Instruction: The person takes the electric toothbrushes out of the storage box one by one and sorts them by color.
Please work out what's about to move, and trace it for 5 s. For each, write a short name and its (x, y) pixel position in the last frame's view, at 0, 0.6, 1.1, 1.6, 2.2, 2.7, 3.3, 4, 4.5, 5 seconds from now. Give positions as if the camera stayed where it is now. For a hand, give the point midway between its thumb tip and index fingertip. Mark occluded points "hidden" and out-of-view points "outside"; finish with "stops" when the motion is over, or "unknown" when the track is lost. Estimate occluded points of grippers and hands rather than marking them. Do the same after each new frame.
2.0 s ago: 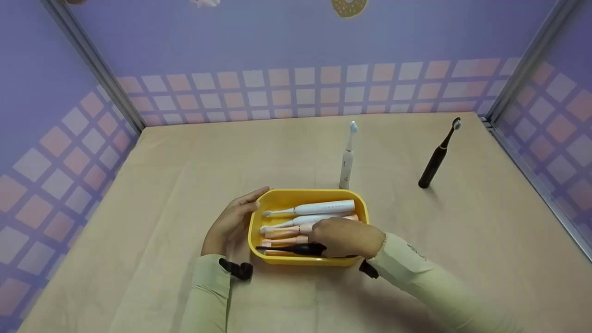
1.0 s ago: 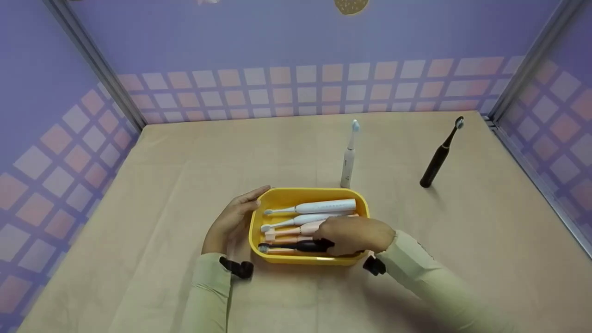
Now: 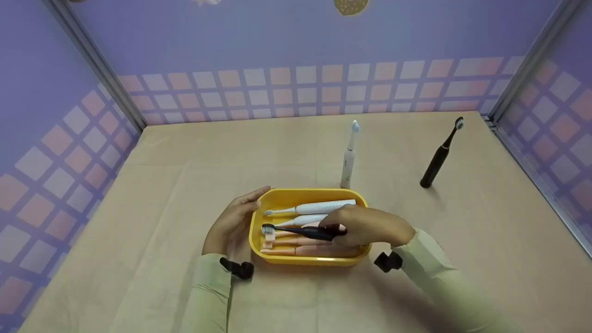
black electric toothbrush: (313, 233) (318, 219) (323, 211) (335, 197) (351, 183) (373, 172) (398, 167) (431, 162) (448, 161) (456, 163)
right hand: (326, 236) (327, 223) (329, 216) (336, 202) (348, 190) (369, 179) (392, 174) (424, 165) (439, 164) (446, 166)

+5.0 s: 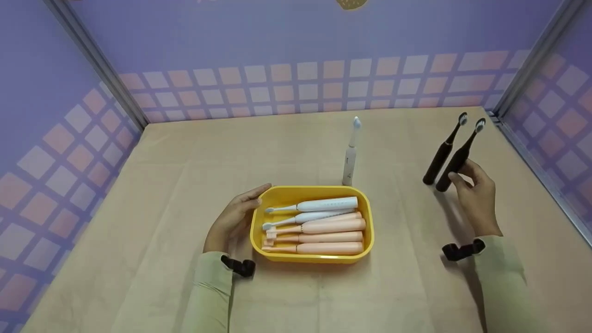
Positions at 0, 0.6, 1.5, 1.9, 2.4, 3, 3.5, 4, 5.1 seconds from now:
right hand: (449, 162) (448, 164) (447, 163) (448, 162) (454, 160) (467, 152) (453, 148) (406, 156) (334, 186)

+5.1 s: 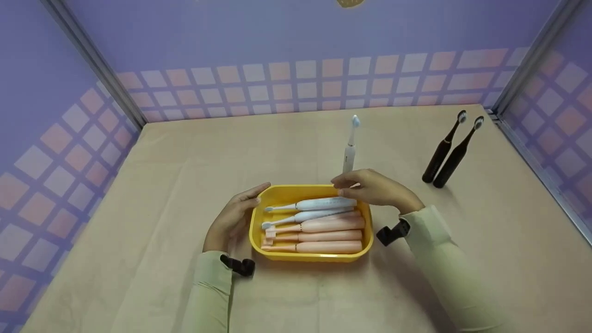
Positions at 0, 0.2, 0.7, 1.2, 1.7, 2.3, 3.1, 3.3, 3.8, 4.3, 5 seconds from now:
white electric toothbrush: (314, 204) (314, 204) (314, 204) (314, 204) (313, 205) (313, 205) (313, 206) (313, 206) (311, 203) (312, 198) (313, 187)
right hand: (333, 185) (329, 186) (320, 190) (317, 197) (323, 200) (324, 200) (320, 200) (319, 201) (319, 201) (319, 198) (316, 186)

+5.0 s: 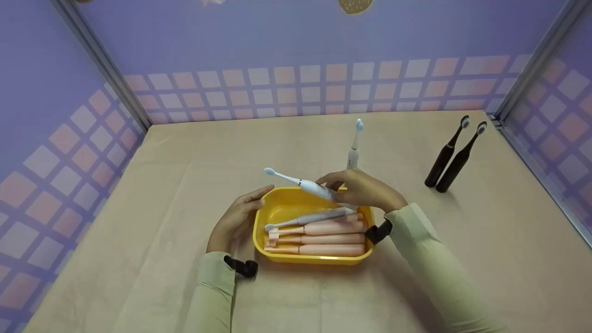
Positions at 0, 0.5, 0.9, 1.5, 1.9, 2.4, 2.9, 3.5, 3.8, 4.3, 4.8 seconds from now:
white electric toothbrush: (316, 190) (320, 176) (324, 167) (341, 154) (353, 149) (363, 146) (367, 148) (367, 152) (368, 153) stops
right hand: (320, 189) (323, 178) (327, 170) (344, 157) (352, 153) (361, 151) (364, 152) (365, 155) (364, 156) (363, 157) (360, 158)

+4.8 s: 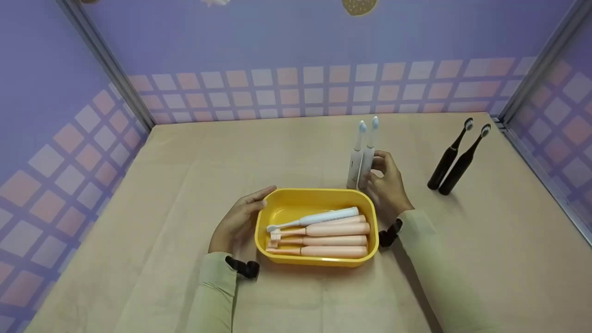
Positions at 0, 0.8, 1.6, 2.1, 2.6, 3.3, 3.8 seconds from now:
right hand: (363, 160) (361, 162) (362, 162) (369, 160) (372, 159) (364, 158) (341, 189)

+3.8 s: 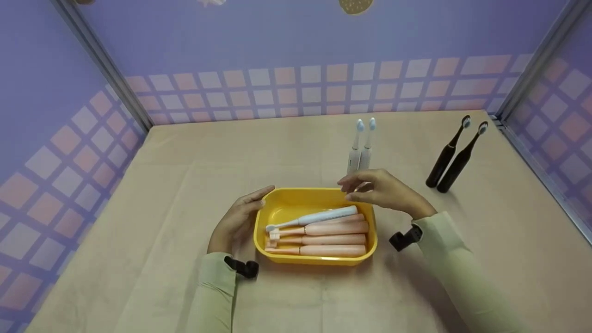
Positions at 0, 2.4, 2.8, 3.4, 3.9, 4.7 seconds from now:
right hand: (339, 188) (325, 225) stops

